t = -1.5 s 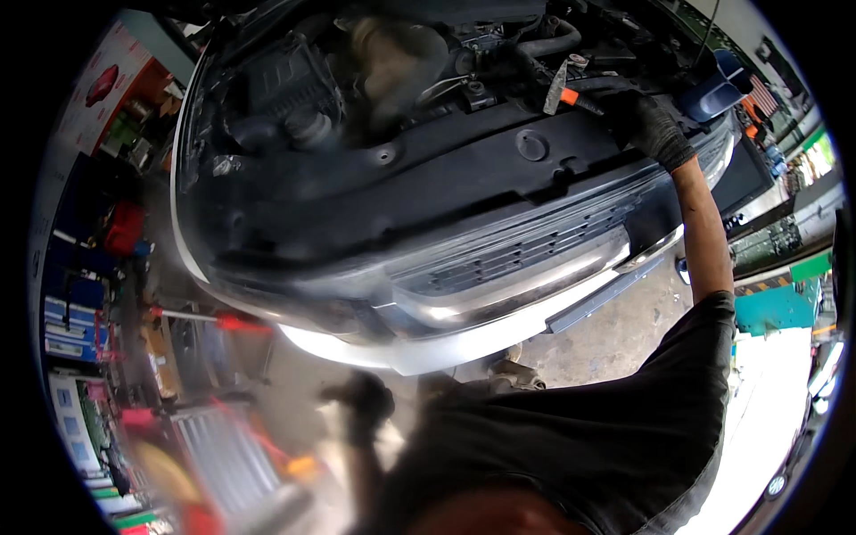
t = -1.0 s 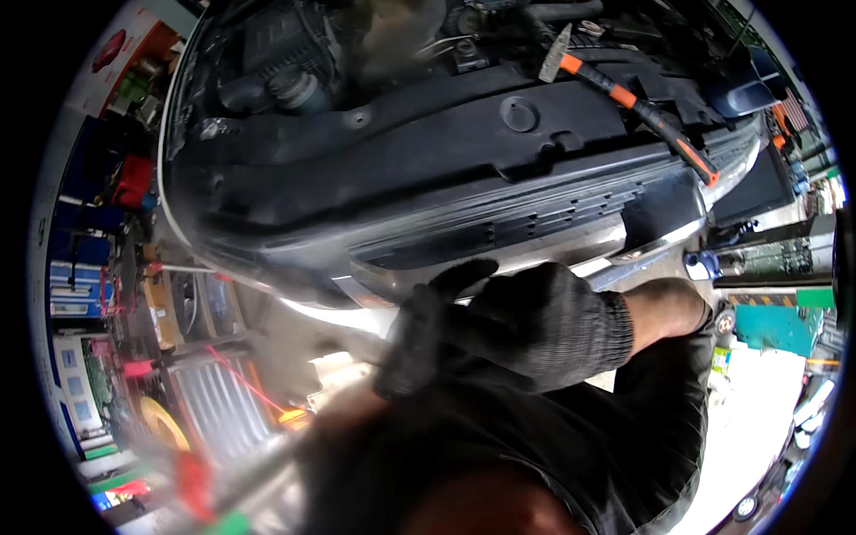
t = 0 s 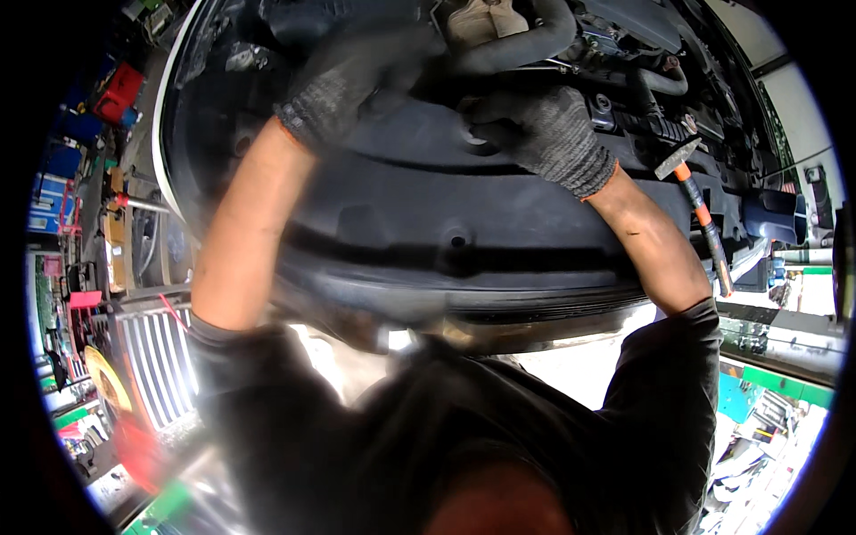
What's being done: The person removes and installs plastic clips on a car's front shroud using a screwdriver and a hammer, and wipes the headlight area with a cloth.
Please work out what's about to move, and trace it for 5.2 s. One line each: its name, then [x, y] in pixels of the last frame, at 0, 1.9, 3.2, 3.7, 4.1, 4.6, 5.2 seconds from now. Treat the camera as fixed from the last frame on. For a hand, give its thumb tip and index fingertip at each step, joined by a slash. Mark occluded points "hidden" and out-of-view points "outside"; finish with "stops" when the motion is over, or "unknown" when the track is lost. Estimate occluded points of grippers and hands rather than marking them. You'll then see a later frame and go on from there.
left hand: [418, 54]/[441, 42] [443, 94]/[468, 68] [306, 202]/[319, 192] [766, 230]/[761, 207] [812, 219]/[813, 203] [780, 231]/[788, 190] [757, 247]/[775, 226]
right hand: [484, 124]/[479, 115] [468, 228]/[482, 209] [795, 306]/[790, 279] [752, 286]/[756, 280] [779, 273]/[782, 268] [792, 247]/[801, 240] [783, 248]/[788, 241]

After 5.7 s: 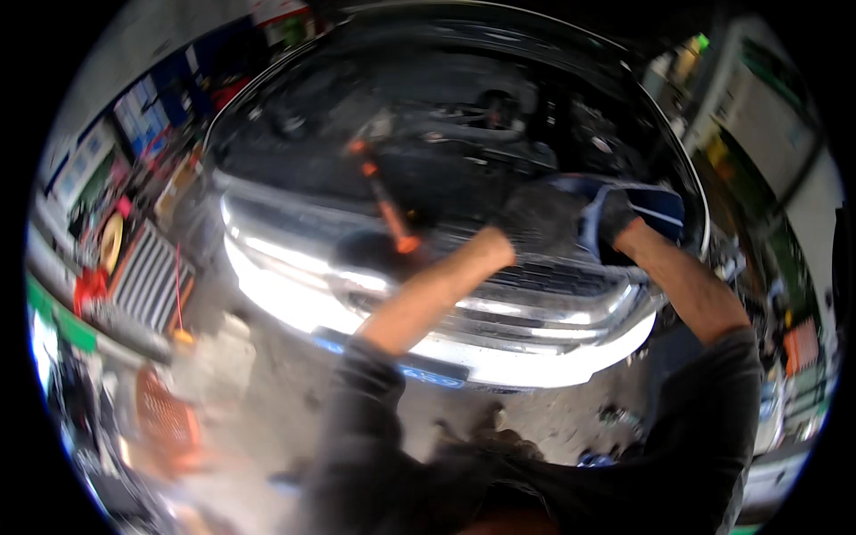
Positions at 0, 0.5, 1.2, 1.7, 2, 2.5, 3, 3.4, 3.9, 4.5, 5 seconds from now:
cut-open blue plastic jug: [622, 219] [631, 202] [592, 194] [577, 202] [574, 201] [596, 210] [579, 180] [573, 172] [455, 145] stops
left hand: [575, 241]/[580, 207] [579, 226]/[583, 211] [542, 214]/[541, 201] [511, 238]/[517, 188] [500, 220]/[508, 194] [553, 242]/[547, 207] [542, 208]/[521, 186] [528, 199]/[520, 184] [475, 362]/[476, 342] [272, 315]/[277, 302] [213, 186]/[222, 180]
right hand: [575, 205]/[568, 198] [571, 194]/[557, 186] [603, 193]/[591, 187] [562, 198]/[559, 189] [550, 204]/[547, 192] [567, 207]/[566, 195] [601, 163]/[598, 158] [649, 215]/[642, 200] [485, 365]/[478, 360] [323, 291]/[317, 276] [331, 261]/[330, 247]

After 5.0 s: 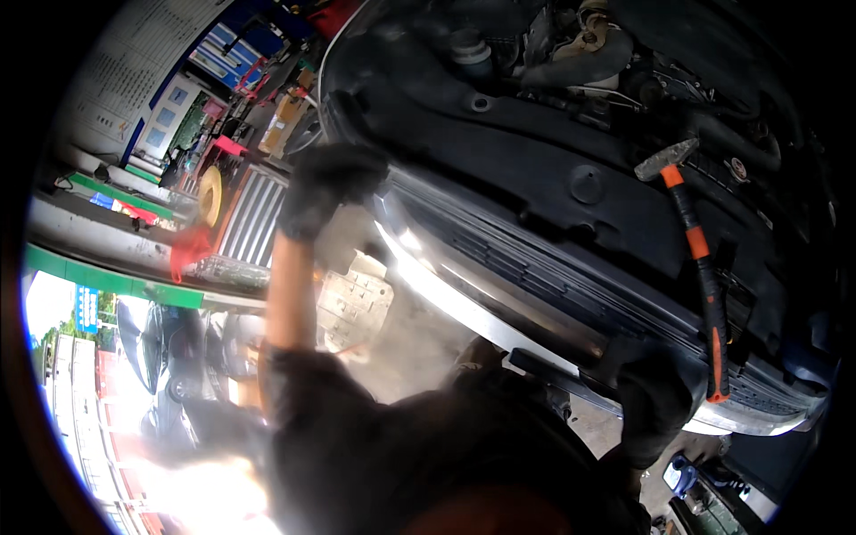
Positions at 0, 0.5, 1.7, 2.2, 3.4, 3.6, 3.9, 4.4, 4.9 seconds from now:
hammer with orange and black handle: [701, 254] [701, 254] [701, 254] [707, 227] [546, 94] [542, 103] [532, 108] [503, 117] [462, 157]
left hand: [363, 186]/[378, 173] [424, 150]/[430, 150] [430, 151]/[443, 140] [435, 98]/[452, 87] [466, 72]/[471, 72] [465, 72]/[470, 71] [464, 74]/[469, 72] [478, 87]/[475, 77] [478, 88]/[470, 72]
right hand: [619, 384]/[627, 372] [582, 338]/[601, 319] [504, 103]/[513, 88] [698, 230]/[716, 207] [553, 120]/[559, 92] [561, 122]/[554, 95] [549, 125]/[548, 99] [527, 137]/[520, 99] [482, 166]/[479, 132]

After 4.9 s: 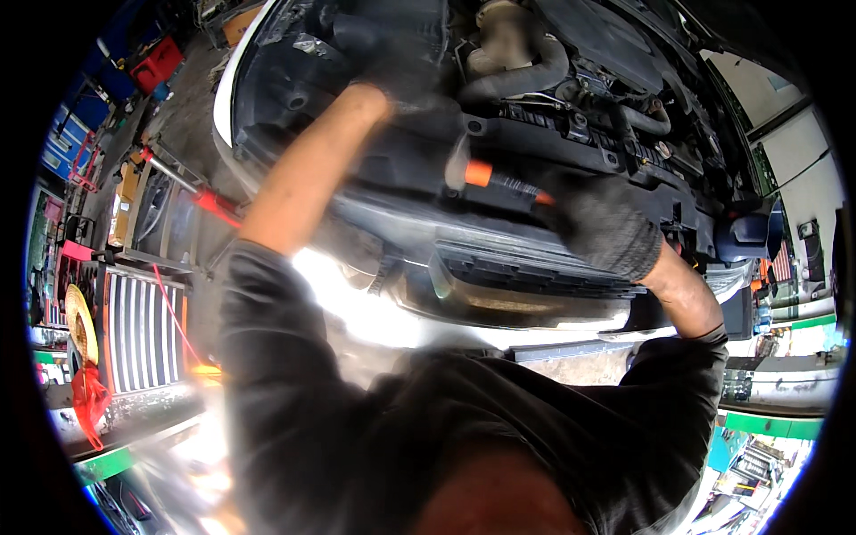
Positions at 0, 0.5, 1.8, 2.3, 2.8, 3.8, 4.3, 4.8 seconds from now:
hammer with orange and black handle: [538, 197] [567, 177] [529, 210] [541, 228] [645, 315] [557, 395] [544, 412] [530, 429]
left hand: [444, 105]/[421, 87] [453, 97]/[421, 84] [448, 91]/[426, 83] [444, 92]/[419, 83] [455, 137]/[460, 98] [623, 209]/[635, 184] [417, 90]/[409, 71] [414, 98]/[427, 67]
right hand: [544, 201]/[538, 167] [549, 210]/[543, 171] [533, 195]/[522, 204] [526, 220]/[532, 241] [618, 324]/[625, 306] [549, 396]/[554, 402] [537, 413]/[540, 418] [520, 430]/[522, 435]

